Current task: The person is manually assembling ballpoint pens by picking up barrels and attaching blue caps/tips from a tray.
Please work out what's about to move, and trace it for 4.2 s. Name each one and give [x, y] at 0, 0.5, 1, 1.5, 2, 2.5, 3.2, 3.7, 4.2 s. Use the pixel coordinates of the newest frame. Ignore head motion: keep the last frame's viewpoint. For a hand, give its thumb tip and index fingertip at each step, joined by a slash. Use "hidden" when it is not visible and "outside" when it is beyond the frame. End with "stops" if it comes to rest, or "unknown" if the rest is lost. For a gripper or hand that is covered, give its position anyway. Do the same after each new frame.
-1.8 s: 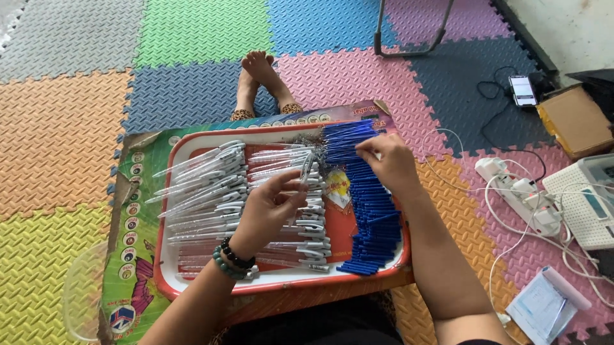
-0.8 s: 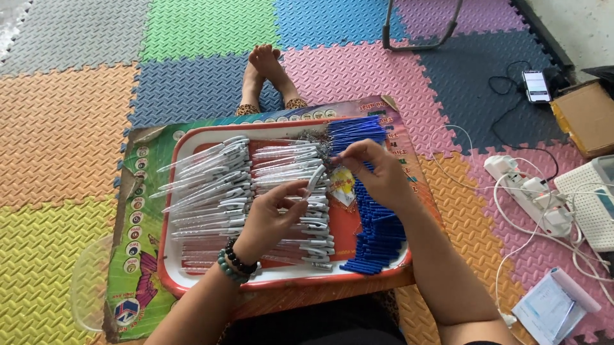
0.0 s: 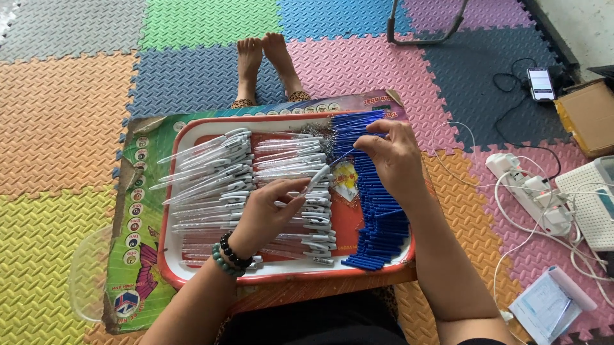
clear pen barrel with white clip: [312, 185] [315, 185] [304, 176] [314, 186] [318, 188] [318, 187] [320, 186] [321, 186] [223, 171]
thin blue ink refill: [341, 159] [320, 181] hidden hidden hidden hidden hidden hidden hidden
short blue pen plunger: hidden hidden [372, 171] [342, 162] [340, 164] [340, 160] [332, 170] hidden hidden
left hand: [303, 198]/[308, 174] [305, 200]/[312, 176] [299, 196]/[301, 169] [307, 205]/[313, 180] [306, 206]/[316, 181] [309, 206]/[317, 181] [310, 206]/[317, 184] [309, 207]/[318, 185] [214, 192]/[223, 168]
right hand: [361, 143]/[356, 143] [346, 164]/[337, 144] [374, 175]/[376, 170] [342, 167]/[340, 159] [345, 166]/[347, 143] [348, 155]/[345, 147] [339, 167]/[337, 164] [337, 168]/[337, 169] [351, 166]/[354, 164]

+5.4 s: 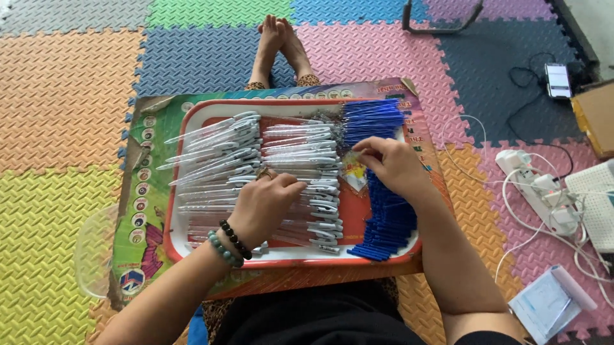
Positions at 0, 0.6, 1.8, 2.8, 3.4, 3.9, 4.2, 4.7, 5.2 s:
clear pen barrel with white clip: [305, 180] [319, 169] [311, 167] [308, 170] [311, 173] [315, 173] [307, 168] [308, 169] [314, 173]
thin blue ink refill: hidden hidden [368, 139] [355, 141] [350, 148] [315, 173] hidden hidden hidden
short blue pen plunger: hidden hidden hidden hidden hidden hidden hidden [376, 146] [352, 149]
left hand: [294, 194]/[302, 189] [310, 180]/[315, 169] [307, 181]/[308, 164] [305, 182]/[307, 165] [306, 183]/[310, 167] [308, 185]/[312, 168] [301, 184]/[305, 167] [304, 187]/[305, 166] [308, 191]/[310, 170]
right hand: [360, 163]/[357, 153] [354, 151]/[351, 144] [378, 140]/[381, 137] [375, 129]/[372, 127] [373, 133]/[368, 130] [377, 145]/[376, 141] [377, 151]/[378, 146] [375, 149]/[375, 142] [361, 153]/[359, 144]

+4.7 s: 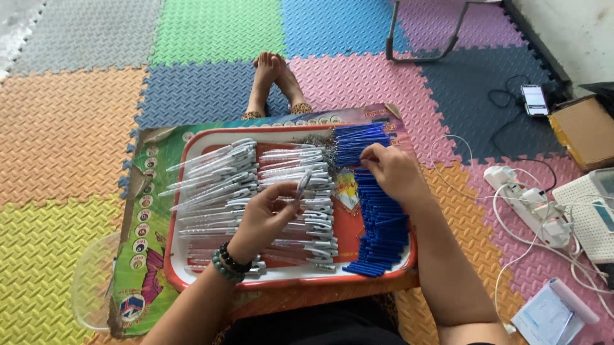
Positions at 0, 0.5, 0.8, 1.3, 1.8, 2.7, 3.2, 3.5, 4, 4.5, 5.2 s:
clear pen barrel with white clip: [301, 187] [307, 191] [309, 194] [311, 197] [312, 197] [310, 195] [312, 194] [314, 196] [312, 197] [151, 171] hidden
short blue pen plunger: [366, 163] [343, 167] [344, 170] [340, 177] [338, 179] [335, 177] [327, 185] hidden hidden hidden hidden
left hand: [298, 204]/[299, 184] [302, 208]/[304, 187] [304, 209]/[307, 189] [304, 209]/[311, 190] [304, 208]/[312, 189] [300, 207]/[305, 193] [301, 207]/[307, 195] [300, 207]/[308, 196] [300, 208]/[308, 197] [146, 191]/[140, 174] [104, 191]/[97, 171]
right hand: [365, 166]/[364, 159] [351, 170]/[349, 162] [350, 171]/[351, 165] [346, 176]/[346, 173] [343, 178]/[345, 172] [347, 172]/[343, 168] [335, 184]/[333, 181] [334, 186]/[332, 183] [333, 186]/[331, 184] [362, 172]/[362, 169] [355, 178]/[357, 174]

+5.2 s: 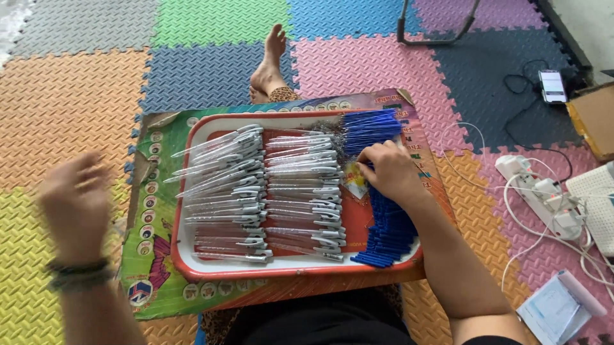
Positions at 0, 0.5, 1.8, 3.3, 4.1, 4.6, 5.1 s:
clear pen barrel with white clip: hidden [303, 164] [314, 170] [308, 168] [312, 173] stops
thin blue ink refill: hidden hidden hidden [361, 143] [346, 157] [306, 173] hidden
left hand: [103, 176]/[95, 156] [286, 170]/[290, 170] [300, 181]/[311, 167] [294, 180]/[301, 168] [298, 187]/[307, 174] [294, 184]/[301, 172] [295, 184]/[301, 172]
right hand: [361, 165]/[364, 160] [355, 166]/[356, 160] [346, 161]/[342, 158] [381, 132]/[380, 130] [366, 144]/[360, 143] [376, 155]/[381, 150] [359, 156]/[357, 152]

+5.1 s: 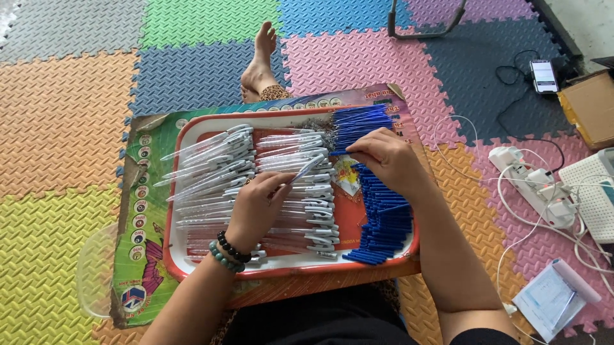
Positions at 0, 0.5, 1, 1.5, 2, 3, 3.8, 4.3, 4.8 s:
clear pen barrel with white clip: [300, 173] [303, 173] [307, 179] [309, 177] [310, 177] [304, 178] [83, 238] hidden hidden
left hand: [288, 185]/[294, 173] [289, 186]/[296, 174] [292, 191]/[300, 180] [295, 189]/[304, 177] [294, 190]/[303, 178] [290, 191]/[299, 182] [85, 256]/[81, 247] [167, 186]/[174, 168] [227, 172]/[231, 162]
right hand: [351, 155]/[349, 152] [349, 157]/[346, 154] [347, 159]/[342, 155] [351, 153]/[354, 149] [341, 162]/[340, 157] [338, 166]/[334, 158] [350, 171]/[351, 166] [347, 174]/[345, 168] [344, 169]/[344, 164]

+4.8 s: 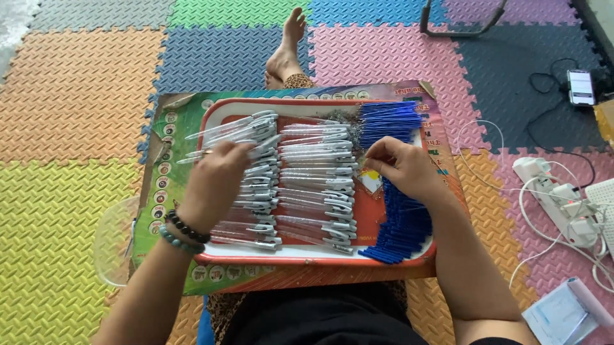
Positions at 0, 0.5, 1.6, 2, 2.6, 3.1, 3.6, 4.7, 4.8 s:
clear pen barrel with white clip: [255, 149] [340, 160] [353, 155] [349, 172] [348, 173] [333, 164] [330, 166] stops
thin blue ink refill: hidden hidden hidden hidden hidden [385, 134] [389, 126] [337, 166] [329, 169]
left hand: [250, 158]/[254, 148] [340, 176]/[340, 159] [355, 168]/[356, 155] [346, 187]/[348, 171] [343, 187]/[346, 171] [330, 182]/[332, 155] [325, 178]/[328, 156] [326, 177]/[332, 161] [325, 178]/[329, 161]
right hand: [368, 164]/[368, 159] [369, 163]/[368, 159] [363, 175]/[363, 172] [374, 149]/[375, 143] [369, 158]/[365, 153] [398, 136]/[399, 131] [410, 125]/[408, 123] [385, 137]/[382, 134] [385, 145]/[385, 142]

